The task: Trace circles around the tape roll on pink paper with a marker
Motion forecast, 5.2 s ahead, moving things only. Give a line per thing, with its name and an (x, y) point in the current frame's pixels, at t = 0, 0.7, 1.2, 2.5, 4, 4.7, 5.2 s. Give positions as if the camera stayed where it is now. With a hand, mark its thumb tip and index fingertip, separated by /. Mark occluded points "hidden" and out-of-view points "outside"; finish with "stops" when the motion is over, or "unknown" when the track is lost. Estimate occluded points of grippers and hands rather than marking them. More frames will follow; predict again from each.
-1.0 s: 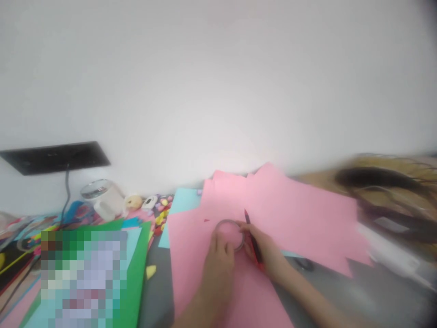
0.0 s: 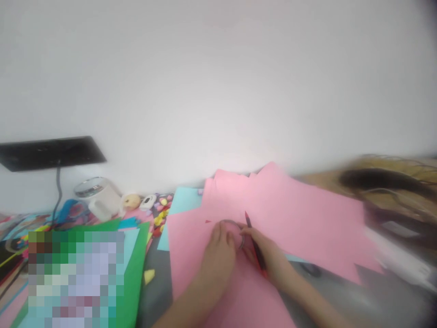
red and black marker: (256, 243) (263, 209) (248, 203) (269, 225) (257, 291) (264, 290) (246, 294)
left hand: (224, 249)/(233, 237) (228, 251)/(237, 239) (228, 249)/(237, 242) (233, 242)/(239, 243) (231, 246)/(237, 235) (233, 247)/(239, 233) (233, 248)/(239, 230)
right hand: (247, 246)/(239, 235) (249, 206)/(246, 209) (238, 204)/(243, 201) (257, 226)/(264, 224) (249, 281)/(237, 271) (263, 295)/(240, 277) (249, 311)/(228, 279)

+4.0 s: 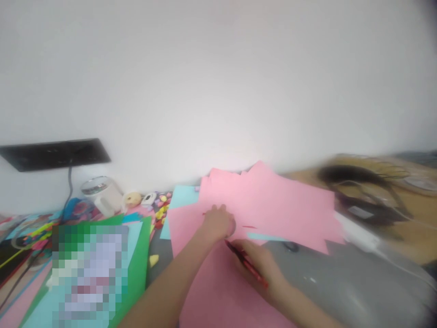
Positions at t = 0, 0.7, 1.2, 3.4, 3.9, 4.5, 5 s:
red and black marker: (247, 263) (252, 263) (238, 268) (196, 214) (210, 195) (244, 194) (263, 282)
right hand: (240, 256)/(230, 249) (252, 267)/(233, 255) (241, 281)/(223, 258) (196, 224)/(198, 217) (208, 201)/(212, 196) (238, 194)/(243, 202) (250, 289)/(245, 271)

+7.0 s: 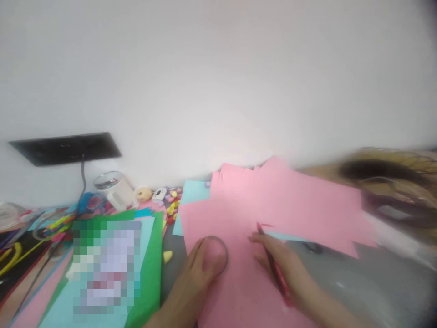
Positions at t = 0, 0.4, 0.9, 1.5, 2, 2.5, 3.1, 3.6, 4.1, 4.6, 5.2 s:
red and black marker: (273, 264) (241, 224) (233, 220) (231, 220) (218, 214) (228, 215) (260, 238) (259, 256) (254, 319) (245, 321) (266, 299)
left hand: (205, 273)/(219, 258) (203, 269)/(217, 252) (209, 269)/(225, 254) (214, 271)/(226, 252) (216, 276)/(225, 256) (210, 268)/(226, 255) (210, 263)/(223, 259) (212, 263)/(222, 258) (213, 265)/(225, 258) (216, 268)/(225, 256) (216, 268)/(225, 256)
right hand: (255, 256)/(249, 244) (226, 218)/(222, 214) (222, 218)/(219, 228) (219, 219)/(218, 226) (214, 217)/(215, 214) (221, 218)/(223, 216) (246, 235)/(251, 240) (246, 254)/(242, 259) (235, 304)/(229, 300) outside/(217, 306) (257, 301)/(239, 290)

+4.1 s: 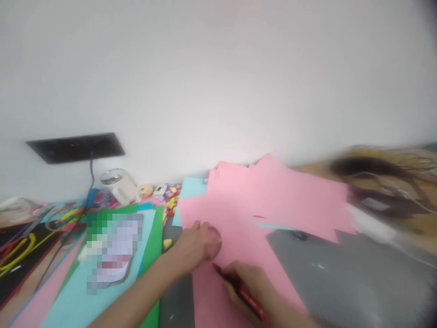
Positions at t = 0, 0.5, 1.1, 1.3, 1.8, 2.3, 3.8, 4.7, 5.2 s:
thin clear tape roll: (208, 243) (208, 244) (208, 243) (208, 243) (208, 243) (207, 244) (206, 241) (207, 243) (241, 235)
red and black marker: (241, 292) (233, 293) (252, 275) (246, 293) (212, 292) (248, 285) (186, 212) (263, 211) (265, 208)
left hand: (208, 250)/(219, 245) (210, 252)/(219, 243) (211, 253)/(219, 243) (210, 253)/(219, 242) (211, 258)/(220, 240) (209, 254)/(219, 244) (209, 255)/(218, 241) (204, 264)/(212, 249) (244, 256)/(247, 245)
right hand: (226, 281)/(221, 278) (227, 303)/(210, 282) (244, 277)/(229, 268) (239, 294)/(221, 279) (214, 296)/(199, 277) (237, 276)/(227, 269) (188, 218)/(187, 215) (260, 208)/(258, 215) (266, 205)/(256, 205)

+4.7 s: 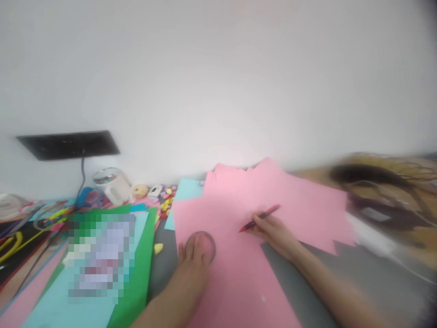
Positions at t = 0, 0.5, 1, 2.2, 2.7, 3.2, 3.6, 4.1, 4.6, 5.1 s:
thin clear tape roll: (200, 250) (235, 242) stops
red and black marker: (259, 219) (261, 215) (261, 215) (258, 209) (246, 202) (234, 204) (255, 208) (286, 231) (283, 246) (281, 284)
left hand: (196, 272)/(205, 255) (237, 265)/(241, 254) (234, 259)/(244, 244) (242, 250)/(250, 241) (239, 253)/(249, 239) unknown
right hand: (256, 215)/(253, 222) (262, 212)/(253, 212) (262, 212)/(252, 212) (250, 206)/(251, 216) (239, 200)/(240, 209) (230, 205)/(233, 208) (248, 208)/(253, 213) (273, 224)/(275, 231) (270, 238)/(267, 244) (265, 272)/(262, 276)

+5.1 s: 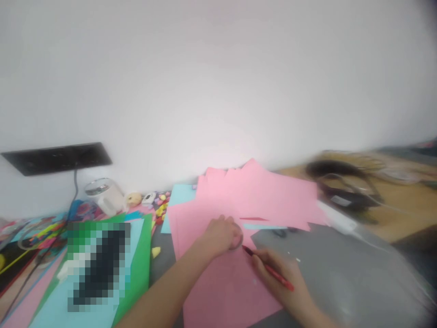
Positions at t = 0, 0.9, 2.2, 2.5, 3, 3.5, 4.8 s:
red and black marker: (268, 268) (266, 269) (267, 273) (254, 195) (205, 221) (204, 222) (237, 210)
left hand: (229, 240)/(235, 243) (228, 242)/(233, 244) (231, 240)/(236, 238) (228, 252)/(238, 242) (233, 255)/(241, 233) (246, 247)/(248, 229) (219, 259)/(232, 245)
right hand: (255, 259)/(253, 265) (255, 264)/(247, 262) (258, 269)/(248, 261) (244, 199)/(243, 203) (206, 231)/(210, 224) (204, 231)/(207, 223) (239, 214)/(239, 211)

